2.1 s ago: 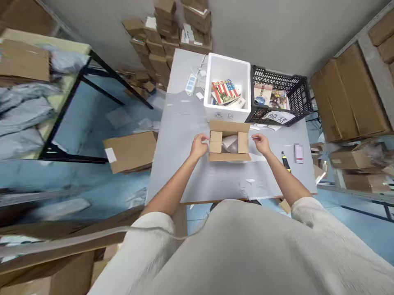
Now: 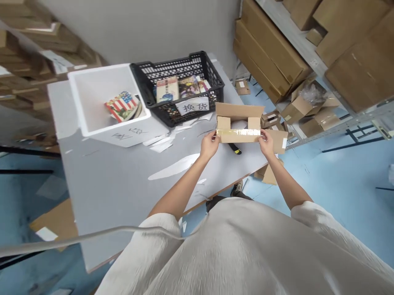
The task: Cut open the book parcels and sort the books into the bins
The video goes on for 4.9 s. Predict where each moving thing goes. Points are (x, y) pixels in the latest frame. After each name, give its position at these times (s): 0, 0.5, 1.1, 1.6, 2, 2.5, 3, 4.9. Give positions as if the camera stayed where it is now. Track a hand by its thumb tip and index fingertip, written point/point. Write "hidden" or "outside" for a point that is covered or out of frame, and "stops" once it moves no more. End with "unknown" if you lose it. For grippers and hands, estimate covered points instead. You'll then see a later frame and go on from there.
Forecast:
open empty cardboard box: (239, 125) (284, 122) hidden hidden hidden hidden hidden hidden
small taped cardboard parcel with white label: hidden hidden hidden hidden hidden outside outside (117, 286)
left hand: (218, 136)/(219, 131) (263, 125)/(265, 116) (262, 133)/(264, 126) (239, 137)/(240, 131) (205, 154)/(205, 146) (150, 204)/(148, 194) (103, 258)/(97, 251) outside/(124, 291)
right hand: (257, 137)/(257, 130) (294, 141)/(297, 136) (287, 143)/(285, 141) (264, 137)/(261, 135) (231, 143)/(229, 141) (170, 181)/(171, 177) (109, 227)/(113, 221) (123, 294)/(125, 286)

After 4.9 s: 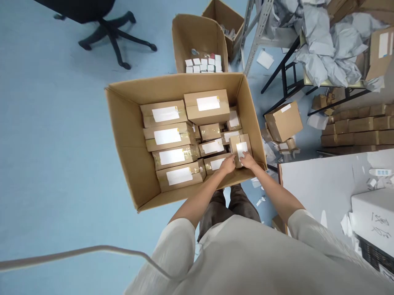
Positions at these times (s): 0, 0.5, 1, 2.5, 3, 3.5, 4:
small taped cardboard parcel with white label: (241, 149) (239, 150) (236, 151) (309, 180) (335, 219) (341, 232) (343, 230)
left hand: (235, 163)/(238, 156) (236, 167)/(235, 153) (234, 160)/(230, 151) (286, 179)/(296, 163) (314, 212)/(322, 202) (322, 222)/(327, 220) (316, 204)/(321, 200)
right hand: (239, 158)/(239, 155) (238, 159)/(239, 153) (237, 159)/(239, 155) (314, 191)/(311, 191) (333, 224)/(330, 225) (331, 235)/(327, 231) (326, 213)/(332, 205)

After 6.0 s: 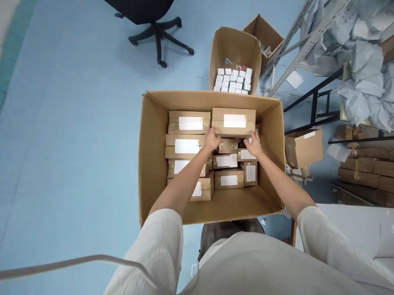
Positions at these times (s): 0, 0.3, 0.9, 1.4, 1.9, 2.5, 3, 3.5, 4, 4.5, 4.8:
large cardboard parcel with white labels: (234, 123) (234, 123) (239, 135) (292, 150) (365, 223) (353, 247) (354, 250) stops
left hand: (219, 137)/(217, 128) (219, 136)/(216, 128) (216, 146)/(215, 135) (260, 150)/(261, 135) (338, 205)/(346, 195) (328, 230)/(337, 222) (314, 216)/(323, 205) (258, 188)/(265, 175) (210, 175)/(215, 163) (196, 177)/(197, 167) (192, 175)/(192, 166)
right hand: (243, 139)/(248, 130) (243, 140)/(249, 132) (249, 159)/(256, 147) (294, 180)/(304, 164) (354, 248)/(359, 234) (335, 264)/(339, 256) (329, 243)/(332, 230) (282, 201)/(283, 187) (232, 184)/(231, 173) (210, 177)/(206, 172) (205, 177)/(201, 169)

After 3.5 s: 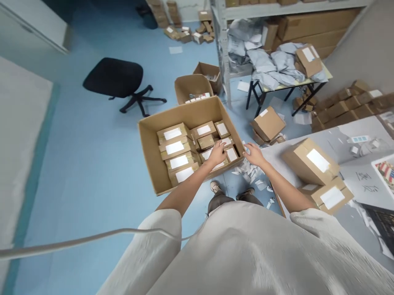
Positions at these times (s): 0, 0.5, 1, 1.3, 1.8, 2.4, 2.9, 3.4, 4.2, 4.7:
slim cardboard parcel with white label: (180, 161) (180, 161) (180, 161) (180, 163) (183, 163) (184, 162) (186, 152) (214, 134) (280, 164) (288, 167)
left hand: (225, 152)/(227, 143) (192, 160)/(194, 153) (186, 171)/(186, 166) (184, 172)/(183, 168) (183, 172)/(181, 167) (183, 170)/(181, 167) (183, 163)/(184, 158) (205, 144)/(208, 137) (267, 161)/(270, 156) (271, 166)/(281, 154)
right hand: (243, 153)/(242, 145) (208, 158)/(206, 153) (196, 166)/(193, 165) (194, 169)/(190, 167) (196, 168)/(195, 164) (198, 162)/(198, 161) (204, 150)/(203, 149) (233, 142)/(233, 138) (285, 175)/(283, 171) (294, 181)/(294, 175)

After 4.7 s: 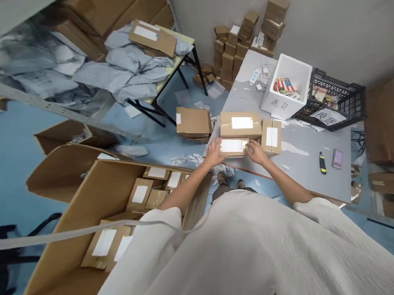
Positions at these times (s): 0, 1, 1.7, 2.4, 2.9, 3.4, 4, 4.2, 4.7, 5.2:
large cardboard parcel with white labels: (241, 125) (241, 125) (241, 125) (241, 125) (241, 125) (241, 125) (241, 125) (241, 125) (241, 125) (271, 123)
slim cardboard parcel with white label: (233, 147) (248, 141) (258, 138) (238, 135) (232, 136) (229, 133) (227, 128) (227, 124) stops
left hand: (224, 157)/(221, 140) (237, 149)/(243, 128) (246, 142)/(251, 131) (224, 136)/(233, 131) (224, 140)/(231, 131) (222, 137)/(225, 128) (221, 141)/(225, 132) (222, 138)/(225, 128) (228, 137)/(231, 127) (253, 132)/(259, 125)
right hand: (247, 150)/(244, 145) (261, 141)/(265, 132) (268, 143)/(267, 136) (242, 148)/(239, 144) (232, 148)/(238, 142) (226, 151)/(226, 141) (230, 148)/(229, 138) (230, 144)/(230, 134) (239, 142)/(239, 134) (272, 138)/(274, 132)

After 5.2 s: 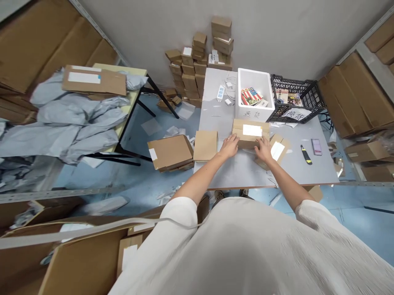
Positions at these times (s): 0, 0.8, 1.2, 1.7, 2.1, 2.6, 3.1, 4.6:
small taped cardboard parcel with white label: (275, 151) (275, 151) (275, 151) (275, 151) (275, 151) (275, 151) (275, 151) (256, 143)
large cardboard parcel with white labels: (251, 134) (246, 137) (241, 142) (243, 141) (234, 142) (231, 141) stops
left hand: (236, 147)/(240, 138) (236, 154)/(234, 141) (238, 151)/(231, 140) (241, 148)/(237, 141) (229, 156)/(233, 149) (228, 159)/(230, 151) (240, 155)/(242, 148) (257, 155)/(256, 146)
right hand: (256, 147)/(256, 139) (252, 156)/(250, 148) (255, 151)/(254, 141) (241, 158)/(239, 148) (245, 160)/(244, 151) (241, 156)/(239, 148) (254, 156)/(254, 149) (265, 151)/(261, 147)

